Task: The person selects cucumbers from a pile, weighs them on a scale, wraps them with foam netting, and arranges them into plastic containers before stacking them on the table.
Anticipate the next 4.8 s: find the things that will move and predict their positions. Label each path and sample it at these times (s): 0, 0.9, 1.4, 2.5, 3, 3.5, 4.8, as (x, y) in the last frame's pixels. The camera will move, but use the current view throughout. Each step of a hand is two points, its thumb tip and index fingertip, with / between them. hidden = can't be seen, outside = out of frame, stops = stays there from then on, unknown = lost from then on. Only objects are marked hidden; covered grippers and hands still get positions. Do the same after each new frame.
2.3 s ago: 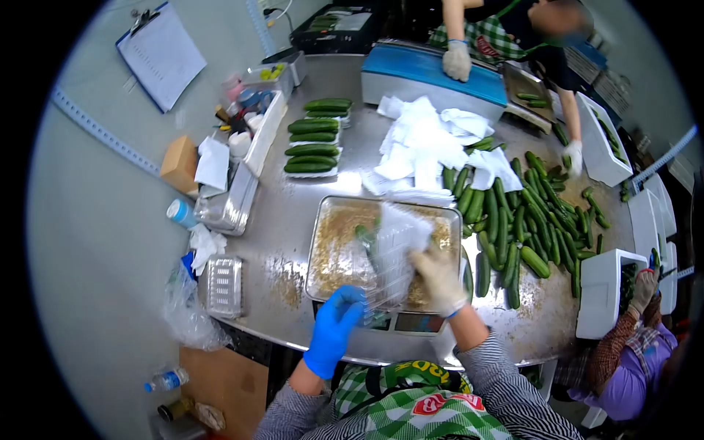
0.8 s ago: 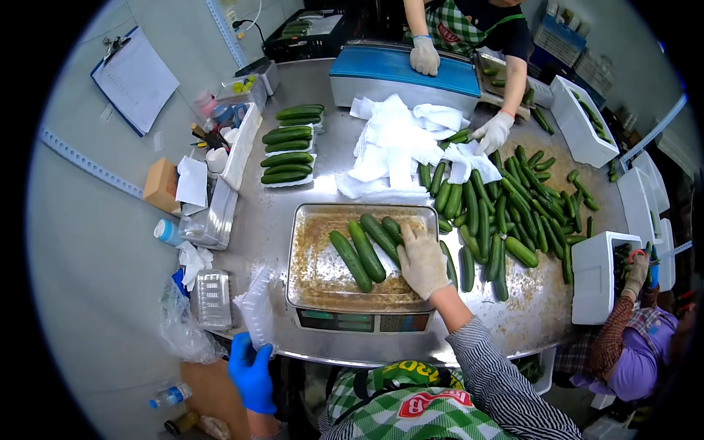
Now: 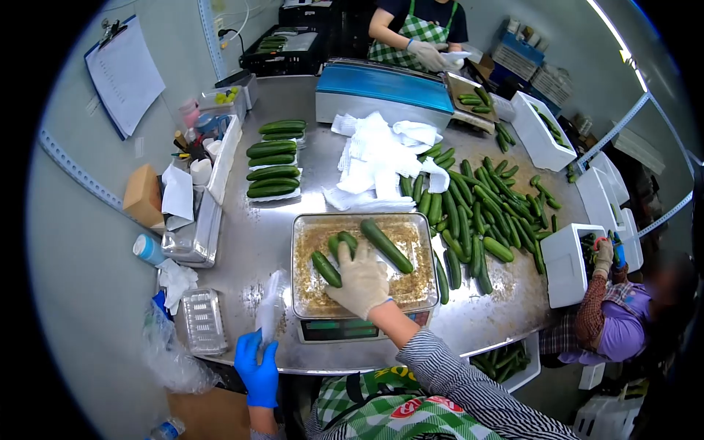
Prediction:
clear plastic tray with foam net: (269, 308) (338, 270) (354, 286) (358, 276) (359, 276) (362, 274) (260, 211)
bunch of three cucumbers: (340, 258) (350, 273) (358, 282) (358, 275) (360, 276) (362, 274) (261, 211)
green cucumber: (386, 246) (386, 246) (386, 246) (392, 235) (369, 264) (368, 260) (257, 198)
left hand: (273, 344)/(264, 334) (340, 302)/(349, 289) (337, 302)/(345, 291) (353, 299)/(319, 259) (351, 299)/(347, 256) (353, 298)/(345, 260) (231, 206)/(231, 203)
right hand: (333, 285)/(349, 242) (358, 300)/(359, 247) (370, 269)/(372, 261) (400, 249)/(401, 231) (406, 283)/(408, 262) (401, 300)/(404, 270) (277, 187)/(282, 186)

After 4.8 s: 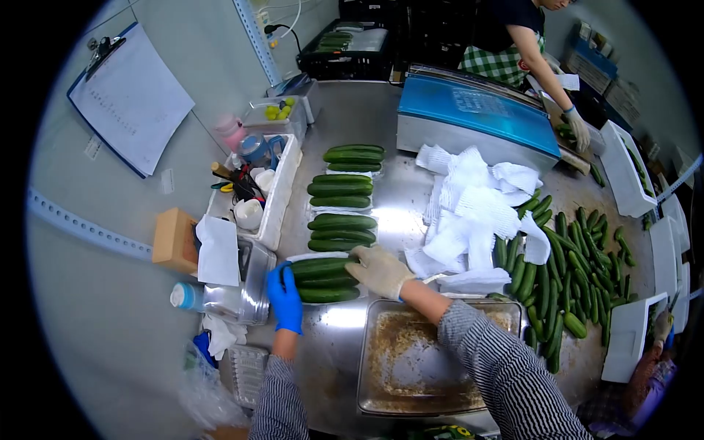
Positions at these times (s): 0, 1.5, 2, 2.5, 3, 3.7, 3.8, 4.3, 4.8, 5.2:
clear plastic tray with foam net: (324, 280) (331, 262) stops
bunch of three cucumbers: (326, 283) (329, 262) stops
green cucumber: (321, 267) (327, 250) stops
white foam net: hidden (513, 338) (558, 361) (577, 346) (500, 374) (461, 392) (493, 389) (490, 407) (440, 424) outside
green cucumber: hidden hidden hidden hidden (492, 330) (460, 325) stops
green cucumber: hidden hidden hidden hidden hidden hidden hidden hidden (557, 277) (537, 324)
left hand: (286, 270)/(287, 263) (504, 314)/(498, 298) (567, 323)/(564, 330) (585, 321)/(580, 313) (503, 341)/(499, 336) (462, 374)/(441, 368) (493, 374)/(482, 369) (490, 386)/(477, 378) (435, 407)/(428, 401) (365, 428)/(366, 416)
right hand: (349, 265)/(354, 255) (543, 346)/(534, 340) (613, 284)/(613, 288) (618, 297)/(618, 291) (588, 328)/(579, 312) (588, 289)/(592, 286) (586, 290)/(591, 285) (563, 309)/(573, 294) (561, 294)/(567, 281) (551, 355)/(543, 321)

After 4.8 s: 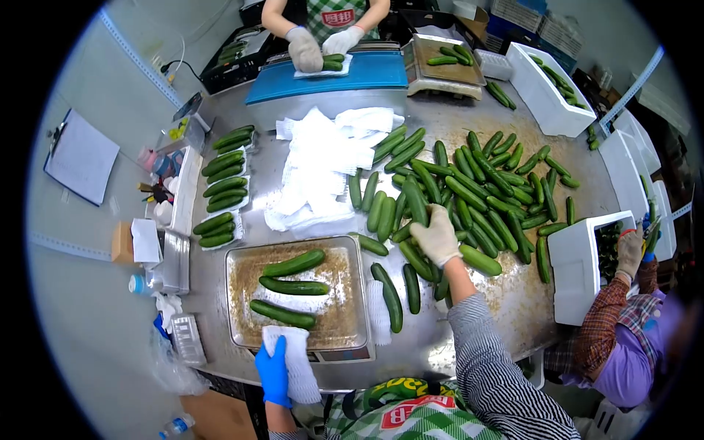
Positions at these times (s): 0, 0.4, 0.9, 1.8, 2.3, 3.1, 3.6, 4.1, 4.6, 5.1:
white foam net: (295, 361) (248, 372) (210, 384) (208, 343) (207, 344) (184, 329) (224, 384) (244, 342) (262, 354) (260, 378)
clear plastic tray: hidden hidden (182, 342) (185, 338) (187, 337) (188, 320) (224, 355) (235, 348) (259, 355) (255, 377)
green cucumber: (416, 205) (364, 248) (329, 291) stops
green cucumber: hidden hidden (398, 315) (306, 291) (402, 248) hidden hidden hidden hidden hidden
left hand: (279, 339)/(281, 336) (228, 355)/(235, 348) (191, 375)/(193, 369) (197, 328)/(192, 328) (197, 328)/(193, 328) (181, 329)/(176, 325) (212, 361)/(214, 350) (228, 333)/(240, 322) (238, 345)/(259, 339) (251, 390)/(252, 369)
right hand: (416, 222)/(428, 207) (364, 285)/(362, 249) (376, 265)/(383, 248) (310, 308)/(304, 275) (395, 268)/(403, 263) (299, 312)/(289, 294) (245, 368)/(253, 352) (261, 369)/(262, 360) (280, 372)/(279, 351) (264, 391)/(253, 356)

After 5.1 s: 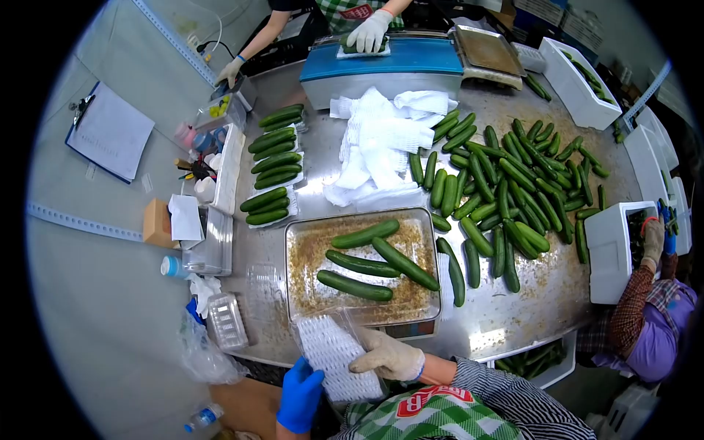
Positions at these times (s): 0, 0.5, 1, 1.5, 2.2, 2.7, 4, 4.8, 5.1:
white foam net: (336, 357) (282, 350) (260, 344) (280, 319) hidden hidden (352, 305) (358, 310) (360, 309)
clear plastic tray: (339, 354) (282, 350) (260, 345) (279, 322) (347, 294) (355, 292) (346, 292) (355, 289) (356, 289)
green cucumber: (365, 233) (365, 233) (365, 233) (365, 233) (365, 233) (365, 233) (339, 265) (353, 282) (353, 284)
green cucumber: (363, 265) (363, 265) (346, 275) (379, 265) (344, 284) (353, 281) (342, 286) (353, 289) hidden
green cucumber: (354, 287) (354, 287) (344, 296) (396, 263) (344, 302) (354, 298) (343, 301) (351, 303) (352, 305)
green cucumber: (405, 263) (396, 258) (352, 265) (388, 255) (348, 272) (353, 268) (337, 276) (351, 267) (353, 270)
left hand: (322, 373)/(319, 350) (279, 378)/(268, 357) (263, 374)/(249, 362) (272, 349)/(271, 335) (341, 317)/(351, 303) (341, 318)/(350, 303) (333, 310)/(297, 269) (329, 310)/(308, 256) (313, 301)/(299, 252)
right hand: (353, 369)/(329, 333) (405, 285)/(410, 255) (354, 308)/(354, 268) (379, 314)/(376, 267) (348, 295)/(358, 267) (355, 284)/(361, 264) (356, 288)/(347, 264) (373, 276)/(383, 257) (373, 278)/(380, 255)

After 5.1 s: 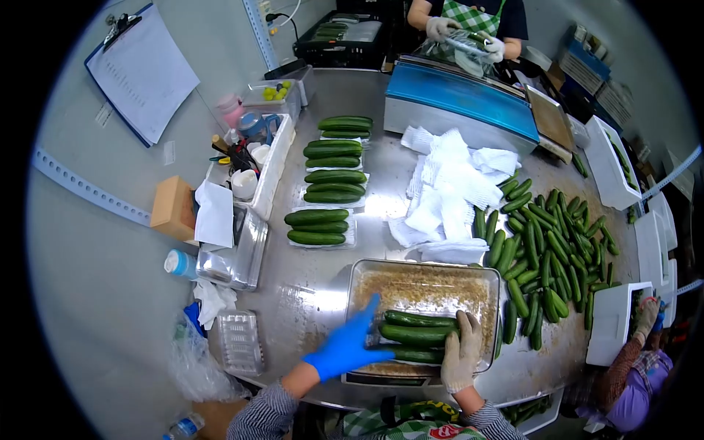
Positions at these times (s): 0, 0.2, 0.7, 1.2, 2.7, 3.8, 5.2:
clear plastic tray with foam net: (321, 230) (321, 230) (324, 226) (325, 225) (334, 166) stops
bunch of three cucumbers: (318, 229) (318, 229) (322, 227) (323, 226) (332, 165) stops
green cucumber: (317, 217) (317, 217) (318, 216) (321, 214) (332, 155) stops
white foam net: (418, 359) (415, 355) (417, 336) (419, 331) (416, 341) (331, 217) (331, 217)
clear plastic tray: (418, 339) (416, 339) (417, 340) (418, 339) (417, 339) (329, 214) (329, 214)
green cucumber: (418, 334) (415, 335) (417, 337) (419, 335) (419, 333) (328, 208) (328, 208)
green cucumber: (411, 354) (410, 354) (410, 355) (410, 354) (413, 354) (328, 223) (328, 223)
green cucumber: (420, 320) (420, 319) (420, 321) (420, 318) (424, 319) (328, 199) (328, 199)
left hand: (389, 354)/(377, 298) (327, 259)/(305, 221) (335, 225)/(334, 205) (330, 247)/(318, 203) (402, 362)/(387, 305) (290, 227)/(270, 196) (508, 257)/(492, 247)
right hand: (454, 336)/(462, 314) (451, 338)/(464, 314) (449, 341)/(463, 312) (449, 334)/(463, 312) (447, 337)/(461, 314) (503, 220)/(514, 215) (558, 170)/(556, 167)

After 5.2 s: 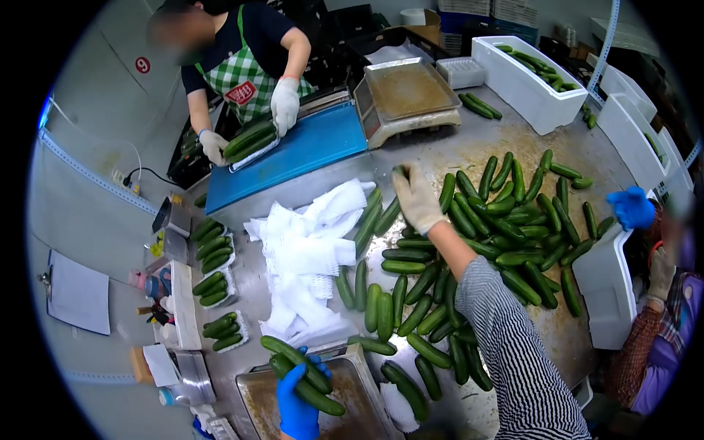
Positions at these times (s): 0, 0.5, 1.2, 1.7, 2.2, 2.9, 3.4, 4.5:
pair of green cucumbers: (301, 376) (276, 398) (282, 410) (290, 413) stops
green cucumber: (388, 216) (356, 238) (307, 411) stops
green cucumber: hidden hidden (318, 408) (314, 398) (314, 398) (314, 398) (315, 399) (418, 387)
long green cucumber: hidden hidden hidden (516, 245) (446, 355) (338, 434) (307, 439) (307, 439)
clear plastic tray: hidden hidden hidden hidden hidden (243, 408) (243, 408) (243, 424)
left hand: (302, 368)/(303, 351) (275, 389)/(279, 378) (282, 400)/(256, 389) (268, 418)/(250, 408) (361, 439)/(342, 421) outside outside (261, 433)/(256, 433)
right hand: (393, 178)/(398, 169) (358, 247)/(360, 236) (310, 405)/(296, 376) (507, 243)/(520, 229) (476, 389)/(478, 373) outside/(366, 437) (304, 413)/(316, 402) (410, 414)/(424, 389)

